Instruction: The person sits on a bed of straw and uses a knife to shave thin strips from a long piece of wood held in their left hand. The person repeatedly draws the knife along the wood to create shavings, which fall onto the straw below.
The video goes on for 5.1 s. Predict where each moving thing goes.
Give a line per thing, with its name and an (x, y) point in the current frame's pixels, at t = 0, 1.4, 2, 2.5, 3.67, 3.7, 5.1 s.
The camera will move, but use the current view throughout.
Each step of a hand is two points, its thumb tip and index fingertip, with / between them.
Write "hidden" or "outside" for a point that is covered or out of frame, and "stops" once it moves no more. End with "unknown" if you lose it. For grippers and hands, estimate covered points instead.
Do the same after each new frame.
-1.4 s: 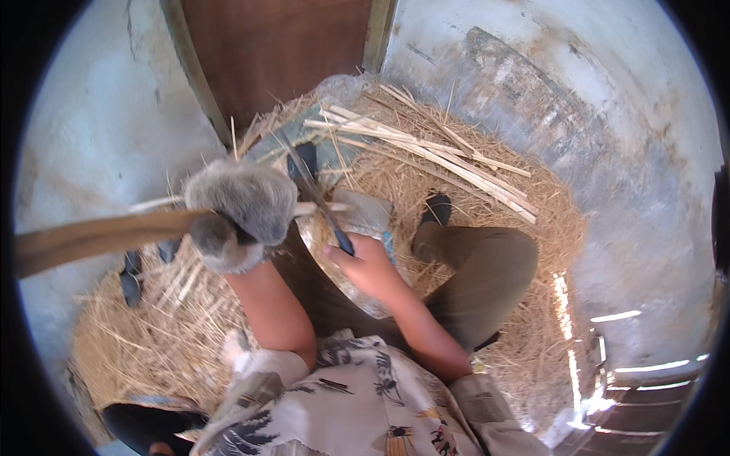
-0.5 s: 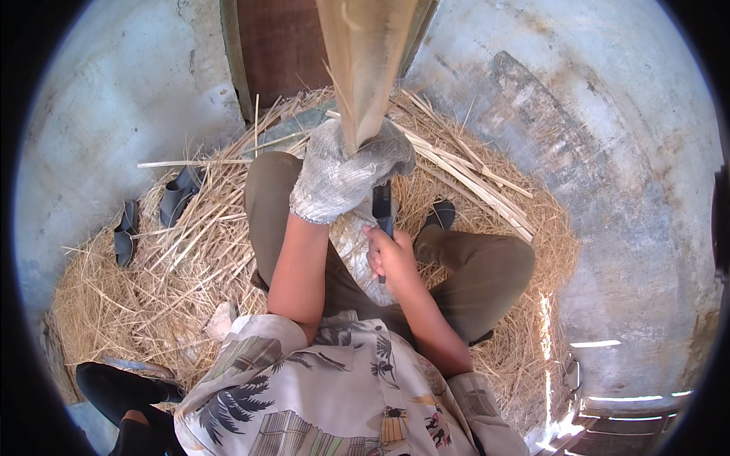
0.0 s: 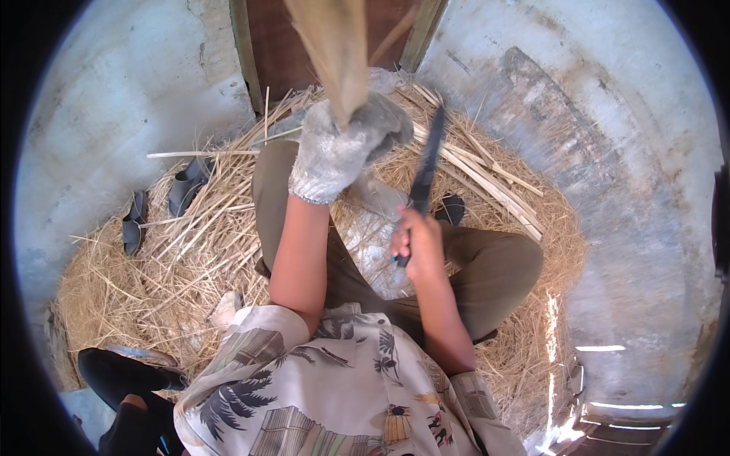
long bamboo strip: (346, 91) (284, 90) (254, 113) (262, 107) (261, 146) (260, 145) (278, 145)
black-bladed knife: (424, 177) (441, 170) (364, 186) (376, 176) (371, 176) (382, 172) (363, 200)
left hand: (388, 113)/(385, 119) (336, 112)/(341, 118) (287, 147)/(312, 124) (279, 139)/(316, 114) (248, 184)/(302, 182) (248, 182)/(301, 182) (253, 171)/(320, 176)
right hand: (402, 210)/(407, 226) (382, 216)/(383, 230) (354, 228)/(359, 243) (356, 228)/(362, 243) (354, 224)/(359, 242) (358, 222)/(361, 241) (353, 226)/(352, 243)

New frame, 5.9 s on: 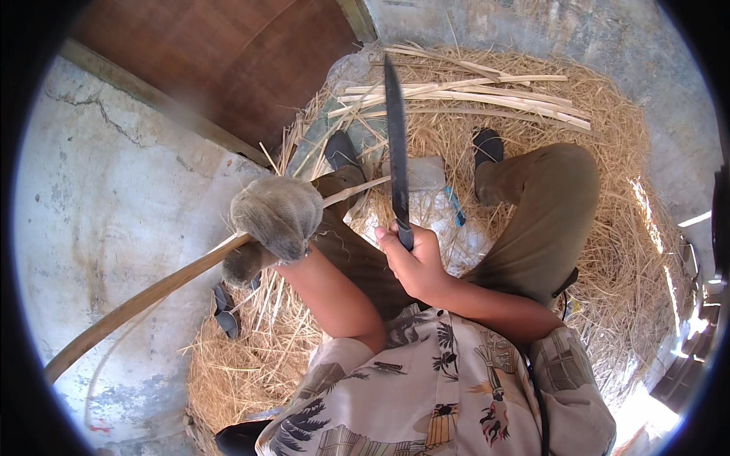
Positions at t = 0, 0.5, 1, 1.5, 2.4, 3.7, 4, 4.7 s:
long bamboo strip: (228, 247) (225, 258) (225, 257) (226, 249) (226, 248) (220, 234) (223, 232) (228, 234)
black-bladed knife: (398, 160) (372, 193) (362, 187) (369, 181) (368, 184) (384, 196) (371, 191) (384, 152)
left hand: (225, 291)/(278, 245) (224, 288)/(271, 266) (223, 288)/(273, 264) (227, 276)/(283, 247) (237, 269)/(287, 248) (233, 217)/(276, 229) (229, 221)/(269, 227) (248, 235)/(287, 234)
right hand: (375, 235)/(394, 256) (376, 239)/(387, 256) (377, 243)/(389, 260) (371, 238)/(385, 254) (375, 230)/(388, 246) (380, 221)/(392, 234) (379, 235)/(390, 247) (377, 223)/(396, 241)

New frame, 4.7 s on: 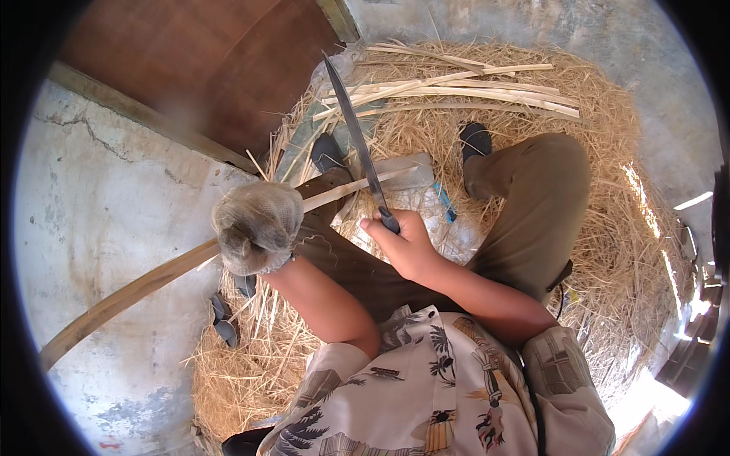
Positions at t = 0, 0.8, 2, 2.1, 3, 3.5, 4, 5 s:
long bamboo strip: (209, 250) (215, 264) (213, 272) (215, 273) (217, 270) (222, 271) (219, 268) (216, 274)
black-bladed knife: (364, 154) (366, 161) (352, 211) (348, 178) (361, 189) (343, 187) (355, 207) (344, 198)
left hand: (227, 250)/(268, 245) (234, 277)/(267, 270) (246, 298)/(259, 284) (249, 297)/(262, 284) (246, 297)/(264, 284) (254, 301)/(274, 288) (250, 296)/(267, 286) (244, 300)/(262, 287)
right hand: (361, 226)/(382, 244) (367, 231)/(378, 249) (356, 238)/(378, 257) (357, 233)/(378, 254) (356, 234)/(373, 250) (355, 240)/(375, 253) (360, 250)/(381, 266) (367, 250)/(380, 264)

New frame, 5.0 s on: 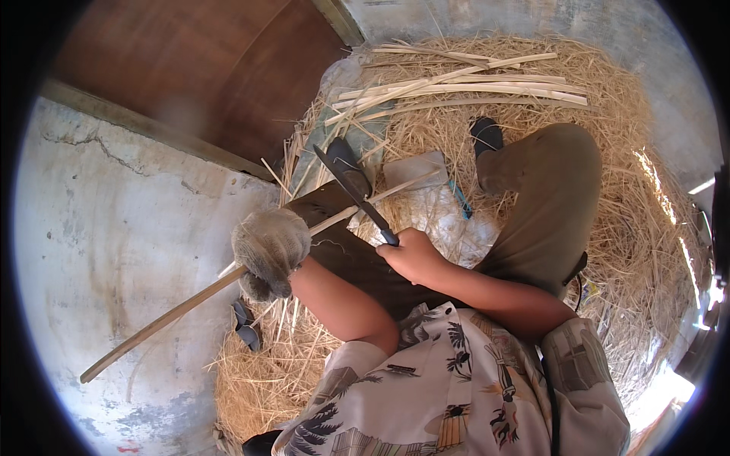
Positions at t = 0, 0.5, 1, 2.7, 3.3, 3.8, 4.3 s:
long bamboo strip: (234, 276) (235, 276) (231, 274) (213, 194) (250, 267) (241, 272) (245, 246)
black-bladed knife: (358, 198) (356, 202) (327, 218) (414, 188) (372, 167) (388, 157) (408, 172)
left hand: (262, 300)/(279, 287) (263, 303)/(280, 289) (253, 299)/(275, 286) (214, 206)/(259, 137) (180, 375)/(184, 328) (182, 373)/(181, 329) (172, 319)/(189, 269)
right hand: (383, 249)/(397, 263) (383, 249)/(395, 259) (375, 251)/(388, 260) (407, 206)/(410, 219) (392, 209)/(405, 221) (384, 208)/(391, 218) (402, 199)/(409, 211)

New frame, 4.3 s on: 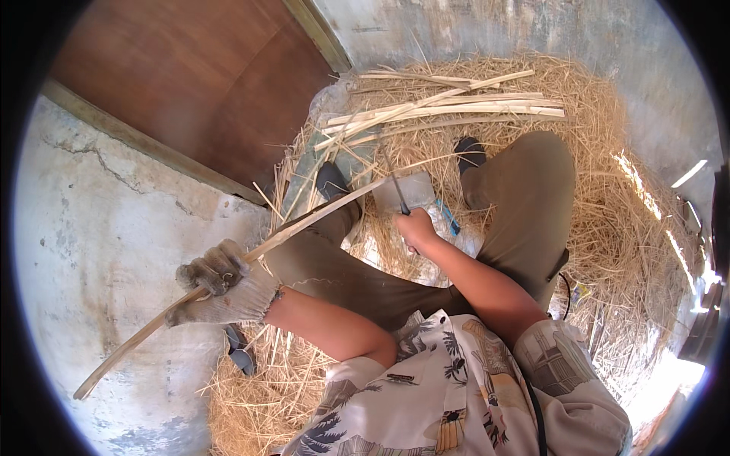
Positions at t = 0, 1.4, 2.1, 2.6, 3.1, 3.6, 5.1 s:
long bamboo strip: (249, 258) (239, 303) (227, 216) (207, 216) (209, 213) (196, 225) (221, 223)
black-bladed knife: (398, 190) (420, 210) (423, 204) (392, 186) (361, 215) (366, 213) (363, 186)
left hand: (174, 329)/(193, 278) (180, 407)/(188, 358) (210, 223)/(239, 185) (206, 211)/(227, 182) (212, 205)/(246, 182) (197, 214)/(235, 194) (194, 227)/(240, 208)
right hand: (393, 216)/(401, 228) (405, 221)/(404, 232) (409, 210)/(410, 217) (388, 211)/(391, 223) (365, 248)/(374, 260) (371, 247)/(381, 258) (370, 234)/(380, 246)

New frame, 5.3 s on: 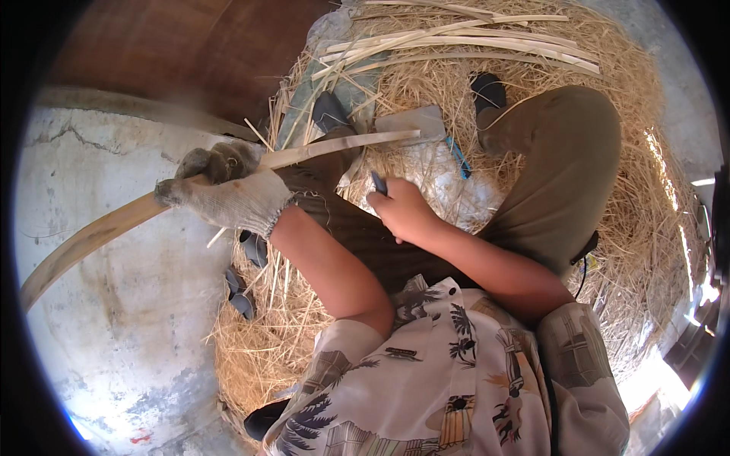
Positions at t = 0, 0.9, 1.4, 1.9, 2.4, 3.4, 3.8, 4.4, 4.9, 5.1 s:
long bamboo strip: (182, 189) (182, 176) (180, 173) (164, 184) (165, 180) (194, 199) stops
black-bladed knife: (370, 165) (377, 142) (384, 105) (390, 102) (379, 105) (386, 116) (389, 94) (368, 132) (390, 164) (407, 147)
left hand: (152, 201)/(203, 165) (155, 196)/(225, 146) (164, 177)/(238, 129) (160, 170)/(227, 134) (159, 168)/(226, 133) (175, 241)/(243, 199) (178, 242)/(249, 195) (172, 233)/(246, 185) (171, 230)/(243, 180) (167, 233)/(239, 184)
right hand: (372, 198)/(383, 210) (377, 178)/(387, 194) (381, 158)/(387, 177) (375, 158)/(381, 174) (374, 160)/(384, 173) (380, 168)/(391, 191) (378, 164)/(388, 188) (372, 178)/(385, 196) (388, 179)/(397, 194) (391, 162)/(398, 184)

